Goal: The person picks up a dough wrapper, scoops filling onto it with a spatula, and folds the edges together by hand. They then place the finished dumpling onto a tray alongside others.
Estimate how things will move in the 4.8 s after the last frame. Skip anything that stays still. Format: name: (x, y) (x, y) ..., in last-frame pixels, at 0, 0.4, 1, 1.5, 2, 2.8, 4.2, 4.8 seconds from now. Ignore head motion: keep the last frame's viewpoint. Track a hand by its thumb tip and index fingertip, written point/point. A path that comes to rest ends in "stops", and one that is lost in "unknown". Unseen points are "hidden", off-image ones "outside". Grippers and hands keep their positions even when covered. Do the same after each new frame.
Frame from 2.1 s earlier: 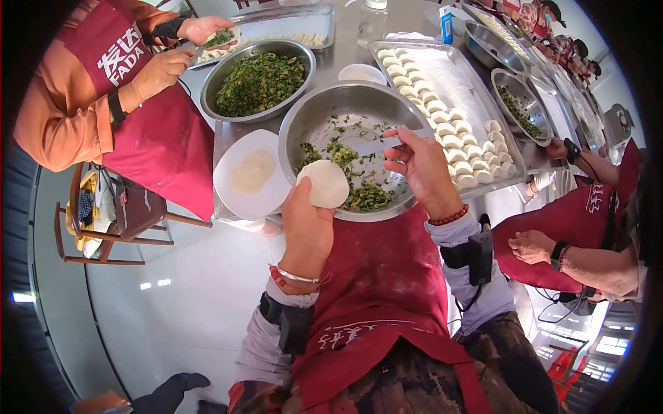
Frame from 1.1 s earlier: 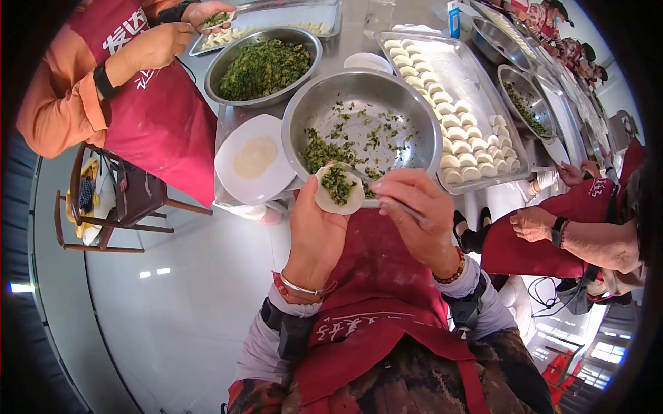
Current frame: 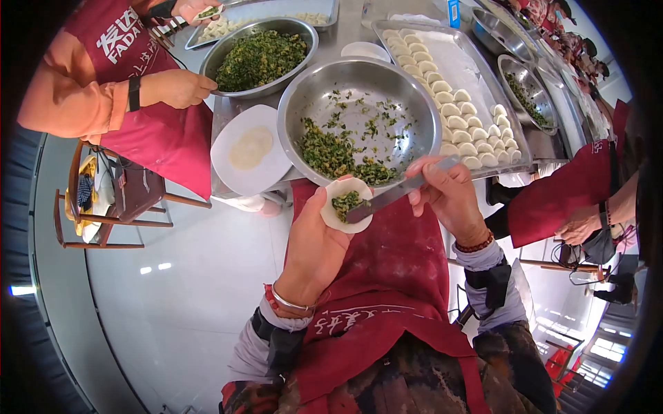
round dough wrapper (dumpling): (347, 205) (350, 213) (351, 219) (353, 222) (349, 223) (345, 214) (339, 243) (374, 249)
flat metal spatula: (402, 188) (392, 193) (393, 192) (393, 203) (404, 196) (392, 234) (331, 184) (333, 184)
left hand: (320, 190)/(350, 178) (324, 197)/(354, 187) (324, 203)/(353, 193) (328, 208)/(355, 196) (327, 210)/(353, 197) (323, 203)/(346, 189) (321, 229)/(337, 218) (352, 235)/(370, 230)
right hand: (431, 163)/(410, 173) (419, 169)/(402, 178) (419, 171)/(406, 178) (419, 180)/(404, 186) (434, 176)/(418, 180) (412, 253)/(412, 236) (341, 212)/(341, 180) (389, 269)/(388, 255)

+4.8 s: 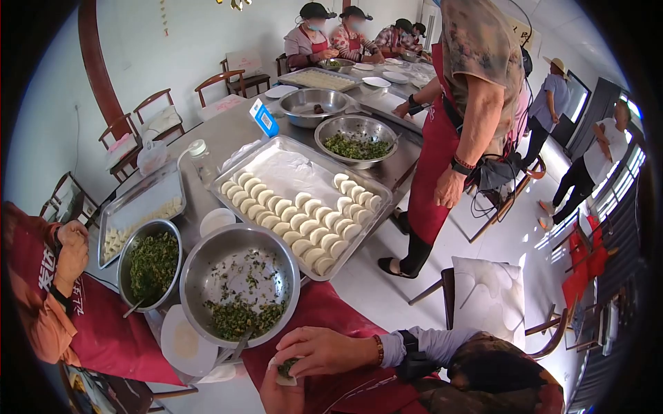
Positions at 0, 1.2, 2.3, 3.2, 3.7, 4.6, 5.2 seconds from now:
left hand: (269, 370)/(279, 360) (287, 372)/(297, 365) (288, 362)/(276, 343) (298, 363)/(283, 343) stops
right hand: (303, 377)/(293, 371) (287, 366)/(280, 362) (292, 351)/(285, 344) (293, 357)/(290, 353) (293, 362)/(289, 353) (289, 365)/(285, 355) (295, 363)/(288, 354)

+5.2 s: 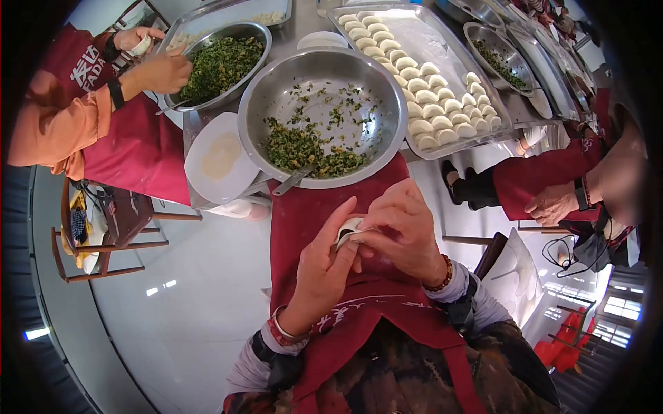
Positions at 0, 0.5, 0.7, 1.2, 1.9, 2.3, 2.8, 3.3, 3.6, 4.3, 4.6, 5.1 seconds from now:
round dough wrapper (dumpling): (349, 234) (350, 240) (351, 235) (347, 236) (352, 239) (351, 239) (350, 246) (350, 243) (353, 243) (354, 245) (355, 251) hidden
left hand: (357, 240)/(355, 206) (362, 245)/(361, 212) (357, 239)/(354, 208) (357, 245)/(352, 211) (355, 245)/(351, 206) (355, 245)/(351, 209) (351, 245)/(348, 206) (349, 239)/(346, 206) (348, 247)/(349, 211) (359, 249)/(361, 228) (355, 244)/(359, 232) (355, 243)/(359, 237)
right hand: (360, 235)/(363, 220) (358, 243)/(362, 228) (353, 239)/(364, 224) (353, 242)/(360, 228) (350, 242)/(353, 226) (352, 243)/(355, 229) (351, 245)/(350, 233) (351, 241)/(356, 230) (347, 240)/(350, 230) (346, 244)/(346, 236) (348, 240)/(342, 223) (349, 243)/(343, 233)

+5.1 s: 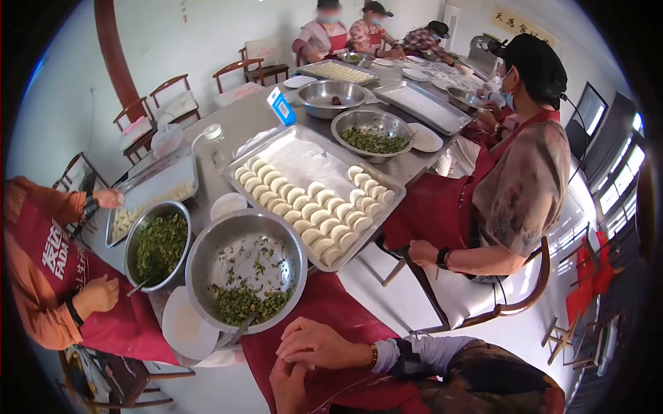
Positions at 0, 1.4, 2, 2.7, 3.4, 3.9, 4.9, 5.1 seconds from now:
round dough wrapper (dumpling): hidden (313, 360) (313, 360) (314, 361) (306, 354) (308, 360) (303, 361) (299, 360)
left hand: (301, 357)/(303, 352) (306, 361)/(311, 355) (304, 361)/(311, 356) (309, 356)/(313, 351) (305, 353)/(307, 348) (310, 355)/(308, 344) (314, 356)/(312, 347) (309, 355)/(308, 346)
right hand: (290, 360)/(283, 355) (301, 352)/(296, 350) (301, 353)/(295, 351) stops

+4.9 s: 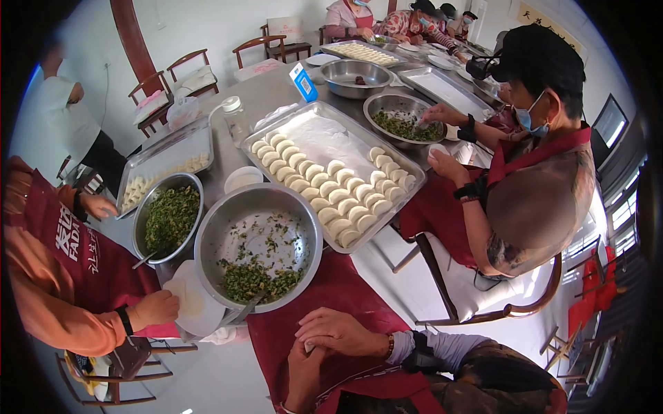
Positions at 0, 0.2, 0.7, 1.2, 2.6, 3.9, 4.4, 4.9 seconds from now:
right hand: (310, 342)/(300, 337) (310, 341)/(298, 334) (312, 340)/(304, 333) (313, 337)/(306, 331) (316, 338)/(308, 330) (315, 336)/(307, 329) (317, 335)/(306, 324) (316, 337)/(308, 332)

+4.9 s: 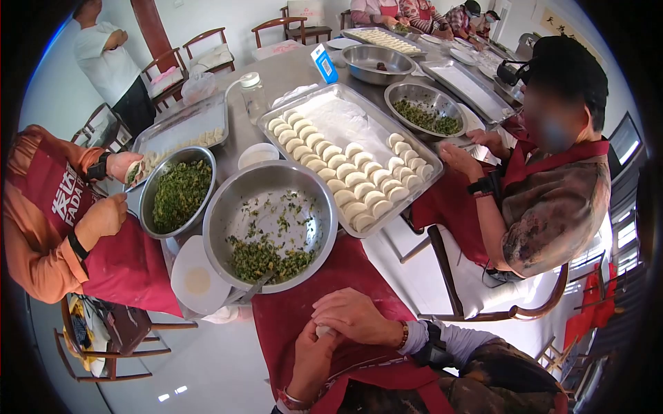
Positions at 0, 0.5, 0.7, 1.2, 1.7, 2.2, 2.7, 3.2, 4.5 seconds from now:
round dough wrapper (dumpling): (325, 330) (323, 329) (322, 330) (324, 332) (327, 330) (333, 326) (342, 335) (342, 341) (355, 296)
left hand: (334, 327)/(333, 314) (330, 326)/(328, 311) (332, 327)/(329, 312) (338, 330)/(334, 313) (336, 326)/(336, 313) (333, 330)/(336, 317) (338, 333)/(344, 330) (338, 338)/(345, 335) (329, 327)/(336, 316)
right hand: (324, 323)/(316, 316) (323, 322)/(314, 314) (322, 326)/(312, 315) (324, 328)/(313, 317) (327, 327)/(319, 319) (325, 327)/(318, 321) (329, 333)/(320, 328) (328, 338)/(318, 333) (343, 285)/(335, 290)

